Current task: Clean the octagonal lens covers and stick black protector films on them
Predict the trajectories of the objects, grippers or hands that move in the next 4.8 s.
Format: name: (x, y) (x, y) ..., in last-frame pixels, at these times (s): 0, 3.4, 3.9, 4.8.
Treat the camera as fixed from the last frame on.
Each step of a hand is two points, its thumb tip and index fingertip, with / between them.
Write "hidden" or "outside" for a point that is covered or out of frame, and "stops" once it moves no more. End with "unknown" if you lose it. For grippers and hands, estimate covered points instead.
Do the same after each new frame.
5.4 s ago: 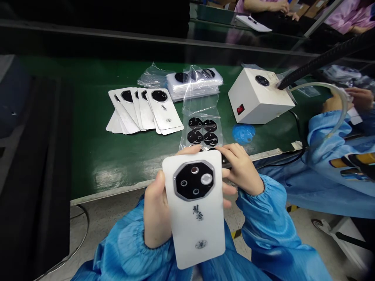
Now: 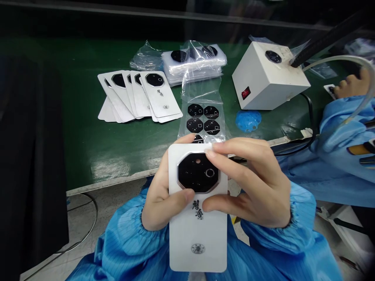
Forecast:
white phone back cover: (198, 207) hidden hidden (156, 212)
black octagonal protector film: (198, 173) hidden hidden (148, 165)

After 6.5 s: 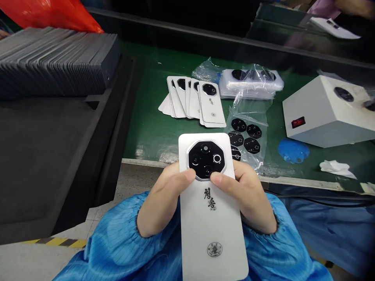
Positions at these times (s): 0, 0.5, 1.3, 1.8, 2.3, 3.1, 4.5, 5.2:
white phone back cover: (211, 205) (209, 190) (216, 194) (216, 196) (224, 204) (240, 231) (219, 182) (223, 114)
black octagonal protector film: (206, 159) (211, 161) (216, 167) (215, 172) (224, 191) (234, 189) (218, 155) (223, 87)
stack of white covers with black films: (192, 100) (192, 100) (192, 100) (192, 100) (192, 100) (192, 100) (192, 100) (185, 102)
left hand: (198, 167)/(218, 169) (203, 173)/(204, 190) (213, 180)/(212, 190) (199, 174)/(213, 188) (212, 192)/(213, 199) (227, 185)/(228, 204) (216, 162)/(215, 174) (196, 78)/(193, 79)
right hand: (209, 172)/(208, 181) (204, 177)/(207, 176) (218, 179)/(213, 176) (233, 175)/(224, 192) (244, 190)/(242, 202) (232, 166)/(242, 179) (223, 163)/(222, 172) (221, 104)/(223, 97)

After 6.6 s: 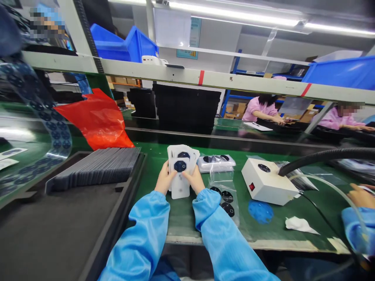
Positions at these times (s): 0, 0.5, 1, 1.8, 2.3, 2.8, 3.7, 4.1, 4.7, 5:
white phone back cover: (180, 176) (180, 182) (181, 183) (177, 171) (184, 161) (182, 162) (175, 169) stops
black octagonal protector film: (180, 166) (180, 177) (182, 178) (178, 161) (187, 157) (185, 158) (180, 163) stops
stack of white covers with black films: (182, 168) (180, 173) (181, 176) (180, 170) (186, 161) (184, 162) stops
left hand: (175, 167)/(175, 161) (177, 177)/(173, 168) (179, 180)/(174, 170) (181, 169)/(176, 161) (185, 162)/(181, 158) (183, 163)/(179, 159) (148, 149)/(146, 144) (80, 165)/(76, 163) (89, 159)/(86, 156) (83, 159)/(80, 156)
right hand: (183, 169)/(187, 162) (181, 181)/(188, 165) (182, 180)/(184, 172) (182, 175)/(184, 170) (189, 177)/(191, 175) (186, 182)/(188, 179) (187, 186)/(187, 184) (186, 187)/(186, 188) stops

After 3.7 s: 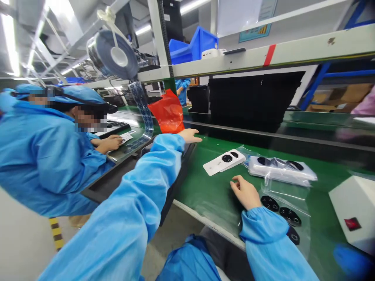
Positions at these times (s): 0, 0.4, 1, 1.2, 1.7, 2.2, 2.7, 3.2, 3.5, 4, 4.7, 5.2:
stack of white covers with gray backs: hidden hidden (155, 146) (154, 145) (160, 144) (169, 145) (188, 147) (229, 191) (224, 181) (223, 171) (209, 170) (197, 153)
left hand: (197, 138)/(196, 134) (155, 143)/(154, 142) (160, 141)/(158, 139) (157, 140)/(155, 138) (163, 138)/(161, 136) unknown
right hand: (231, 183)/(231, 181) (230, 184)/(230, 185) (228, 185)/(229, 186) (228, 185)/(228, 187) (228, 186)/(227, 188) (226, 186)/(226, 188) (227, 176)/(227, 167) (230, 184)/(231, 171) (223, 178)/(225, 163) (223, 177)/(220, 164) (234, 181)/(233, 178) (208, 179)/(210, 174)

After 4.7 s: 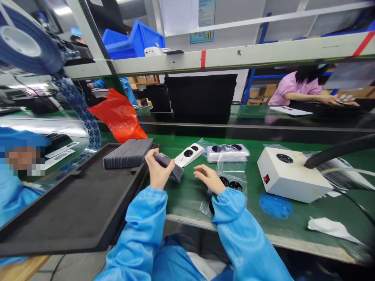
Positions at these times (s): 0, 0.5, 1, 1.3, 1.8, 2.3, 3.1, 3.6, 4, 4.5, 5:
stack of white covers with gray backs: (169, 167) (158, 153) (159, 160) (162, 158) (165, 152) (168, 162) (167, 166) (164, 167) (160, 169) stops
white phone back cover with bare lens: hidden hidden hidden hidden hidden hidden hidden hidden hidden (189, 202) (211, 240)
left hand: (172, 156)/(160, 146) (163, 147)/(157, 141) (163, 172)/(157, 165) (167, 172)/(161, 166) (170, 156)/(166, 153) (179, 142)/(178, 139) (173, 151)/(172, 148) (171, 152)/(170, 148) (184, 164)/(185, 156) (173, 178)/(199, 179) (200, 210)/(217, 205)
right hand: (194, 171)/(193, 169) (171, 176)/(173, 171) (173, 179)/(173, 173) (174, 179)/(175, 173) (172, 173)/(172, 166) (165, 175)/(163, 169) (155, 192)/(156, 179) (159, 189)/(158, 183) unknown

